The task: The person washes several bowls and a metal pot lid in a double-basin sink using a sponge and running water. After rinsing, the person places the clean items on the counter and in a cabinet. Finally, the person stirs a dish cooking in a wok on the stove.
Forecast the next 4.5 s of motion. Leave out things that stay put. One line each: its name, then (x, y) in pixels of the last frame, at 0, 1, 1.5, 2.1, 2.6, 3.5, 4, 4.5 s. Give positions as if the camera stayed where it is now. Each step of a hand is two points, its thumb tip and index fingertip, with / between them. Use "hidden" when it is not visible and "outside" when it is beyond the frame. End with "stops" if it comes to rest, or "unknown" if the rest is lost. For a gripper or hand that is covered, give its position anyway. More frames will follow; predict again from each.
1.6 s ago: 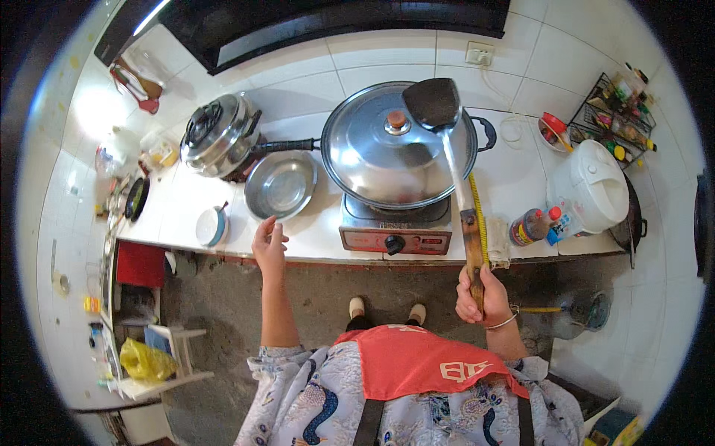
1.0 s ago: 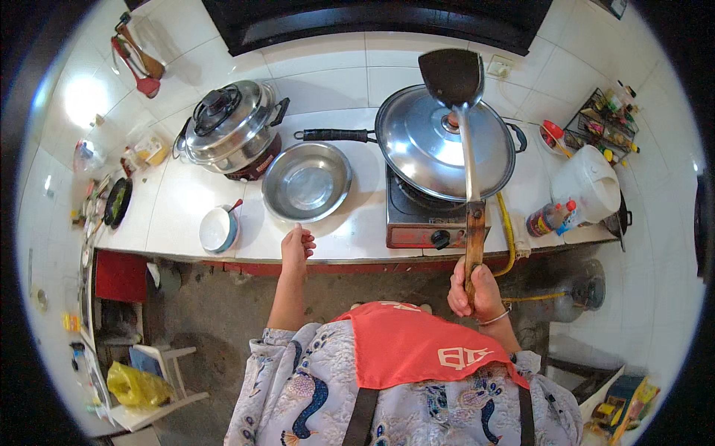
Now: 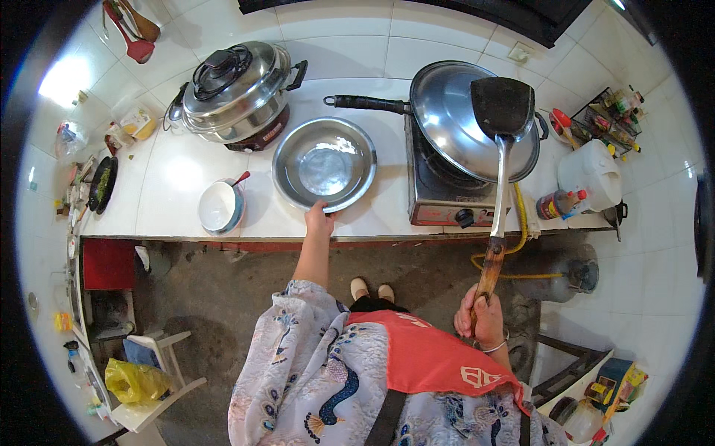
metal spatula with wooden handle: (500, 190) (411, 179) (287, 202) (221, 185) (185, 178) (184, 163) (219, 167) (214, 172)
stainless steel basin: (324, 165) (269, 271) (201, 256) (159, 242) (152, 227) (148, 210) (141, 209) (141, 209)
blue bowl with white interior: (219, 206) (219, 206) (219, 206) (219, 206) (219, 206) (219, 206) (217, 208) (178, 201)
pink fruit-patterned bowl: (227, 209) (227, 209) (227, 209) (227, 209) (227, 209) (227, 209) (225, 211) (190, 204)
gold spoon with red handle: (239, 180) (239, 180) (239, 180) (239, 180) (239, 180) (239, 180) (236, 181) (188, 164)
left hand: (323, 202)/(324, 199) (278, 318)/(278, 315) (215, 296)/(215, 296) (178, 279)/(178, 276) (168, 258)/(170, 256) (151, 239)/(158, 238) (217, 227)/(221, 219) (190, 225)/(192, 216)
right hand: (483, 297)/(469, 304) (435, 280)/(430, 292) (314, 294)/(317, 305) (255, 263)/(267, 274) (201, 245)/(213, 257) (169, 246)/(177, 255) (205, 251)/(210, 262) (215, 252)/(221, 263)

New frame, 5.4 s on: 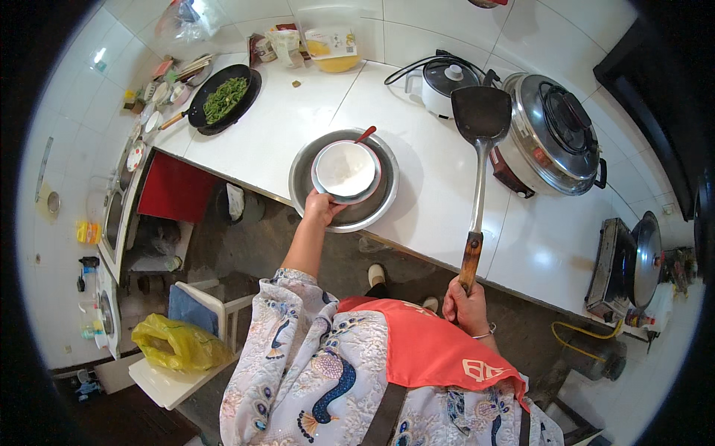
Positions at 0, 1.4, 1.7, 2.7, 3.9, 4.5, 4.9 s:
metal spatula with wooden handle: (479, 195) (473, 222) (446, 214) (186, 133) (158, 127) hidden hidden
stainless steel basin: (344, 184) (343, 178) (345, 179) (190, 202) (125, 208) (111, 227) (106, 236)
blue bowl with white interior: (345, 168) (343, 167) (340, 166) (167, 189) (108, 202) (102, 222) (101, 233)
pink fruit-patterned bowl: (347, 174) (346, 174) (343, 174) (171, 194) (108, 204) (98, 219) (96, 228)
gold spoon with red handle: (363, 136) (368, 135) (366, 136) (197, 164) (128, 179) (112, 204) (106, 218)
left hand: (333, 197)/(332, 183) (316, 206)/(313, 206) (331, 210)/(334, 212) (196, 240)/(195, 238) (131, 234)/(131, 232) (117, 246)/(119, 247) (112, 252)/(114, 254)
right hand: (455, 281)/(453, 294) (452, 292)/(451, 305) (441, 286)/(442, 300) (236, 175)/(242, 186) (120, 158)/(132, 164) (105, 192)/(107, 200) (146, 221)/(149, 217)

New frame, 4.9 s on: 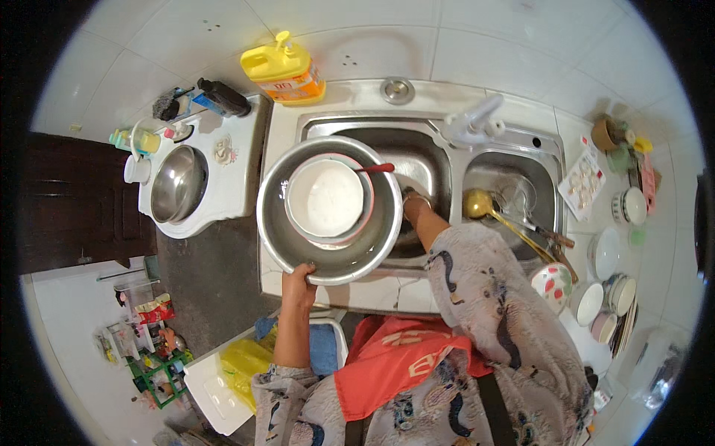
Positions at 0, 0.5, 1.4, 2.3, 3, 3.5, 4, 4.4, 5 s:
stainless steel basin: (330, 211) (367, 195) (382, 197) stops
blue bowl with white interior: (325, 198) (371, 184) (374, 195) (373, 189) (417, 170) (412, 162) (404, 170) (429, 163) (415, 161)
pink fruit-patterned bowl: (330, 202) (356, 173) (372, 178) (373, 185) stops
gold spoon with red handle: (370, 169) (395, 148) (403, 176) (372, 177) stops
steel wool scourer: hidden (431, 160) (424, 187) (510, 185) stops
left hand: (310, 264)/(306, 252) (331, 229)/(330, 220) (346, 206)/(346, 207) (352, 200)/(355, 197) (389, 177)/(387, 179) (396, 173)/(388, 156) (389, 184)/(392, 178) (416, 173)/(417, 172) (387, 163)/(392, 146)
right hand: (397, 207)/(404, 201) (433, 151)/(433, 153) (419, 178)/(432, 175) (486, 175)/(490, 171) (484, 138)/(495, 125) (427, 168)/(426, 167) (424, 177)/(431, 171) (447, 172)/(449, 162) (433, 176)/(431, 150)

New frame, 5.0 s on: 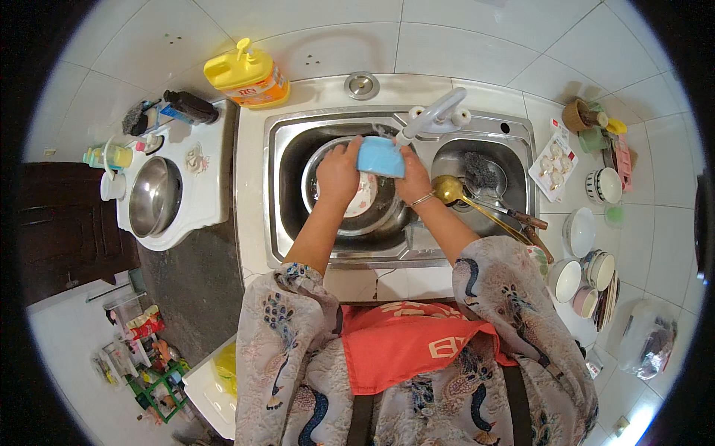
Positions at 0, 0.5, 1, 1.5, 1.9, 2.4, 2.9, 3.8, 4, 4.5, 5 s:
blue bowl with white interior: (381, 157) (403, 158) (372, 176) (278, 177) (233, 181) stops
pink fruit-patterned bowl: (354, 192) (354, 192) (354, 192) (354, 192) (326, 179) (334, 166) (325, 177) (372, 181) (373, 173) (364, 191) (380, 187)
gold spoon with red handle: (340, 177) (340, 177) (340, 177) (340, 177) (334, 176) (354, 164) (366, 191) (334, 179) stops
left hand: (353, 161)/(358, 144) (387, 171)/(387, 167) (347, 190)/(342, 176) (280, 201)/(278, 195) (242, 200)/(251, 202) (349, 194)/(350, 190) (313, 197)/(301, 176) (376, 178)/(376, 175) (366, 191)/(364, 186) (351, 201)/(352, 202) (369, 185)/(376, 182)
right hand: (401, 169)/(397, 144) (423, 159)/(418, 161) (392, 171)/(387, 169) (376, 187)/(384, 177) (366, 195)/(367, 186) (383, 190)/(385, 181) (388, 184)/(388, 181) (409, 166)/(411, 151) (385, 180)/(386, 178) (390, 163)/(388, 161) (417, 175)/(418, 157)

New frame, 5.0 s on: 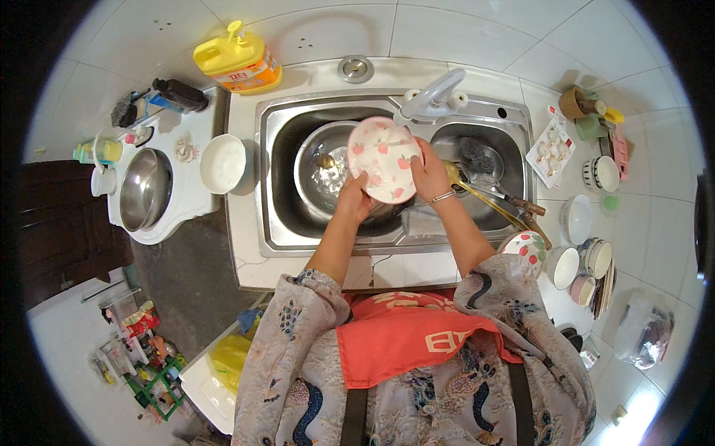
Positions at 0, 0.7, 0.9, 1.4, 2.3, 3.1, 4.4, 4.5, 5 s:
pink fruit-patterned bowl: (384, 159) (362, 155) (395, 151) (375, 150) (364, 156) (227, 240) (230, 235) stops
gold spoon with red handle: (331, 163) (331, 163) (331, 163) (331, 163) (331, 163) (343, 169) (373, 169) (371, 172) (370, 186)
gray dishwashing sponge cloth: (421, 222) (421, 222) (421, 222) (421, 222) (421, 222) hidden (412, 214) (412, 191) (378, 140)
left hand: (363, 168)/(371, 166) (335, 167)/(335, 160) (368, 147)/(375, 131) (343, 167)/(341, 156) (339, 174)/(341, 168) (247, 258)/(251, 250) (376, 159)/(381, 162) (374, 164)/(380, 165) (375, 171)/(382, 175)
right hand: (414, 158)/(415, 139) (380, 157)/(365, 137) (411, 151)/(407, 135) (398, 150)/(389, 134) (392, 150)/(388, 141) (366, 175)/(370, 173) (416, 214)/(420, 209) (421, 191)/(422, 189) (374, 151)/(381, 141)

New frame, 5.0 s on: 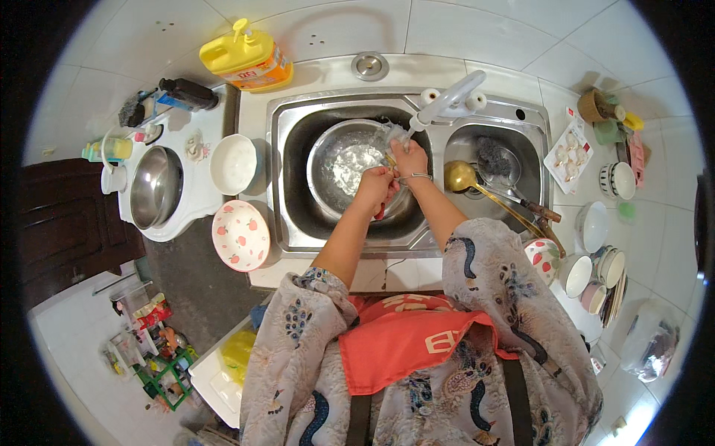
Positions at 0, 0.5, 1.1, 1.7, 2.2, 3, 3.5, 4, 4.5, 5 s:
gold spoon with red handle: (385, 187) (389, 187) (389, 187) (370, 202) (332, 203) (310, 208) (306, 193) (313, 184) stops
gray dishwashing sponge cloth: (394, 139) (409, 146) (401, 147) (376, 157) (376, 156) (326, 139) (325, 202) (406, 155) (371, 191) (327, 133)
left hand: (391, 172)/(398, 176) (398, 155)/(402, 163) (393, 157)/(396, 162) (379, 181)/(385, 184) (336, 196)/(339, 193) (312, 207)/(314, 200) (308, 198)/(309, 197) (312, 186)/(312, 189) (314, 189)/(314, 191) (318, 192)/(322, 194)
right hand: (390, 150)/(398, 140) (417, 145)/(418, 130) (462, 112)/(482, 96) (376, 163)/(378, 157) (375, 164)/(384, 149) (331, 151)/(323, 145) (336, 204)/(328, 206) (406, 160)/(408, 159) (378, 201)/(373, 200) (330, 144)/(327, 139)

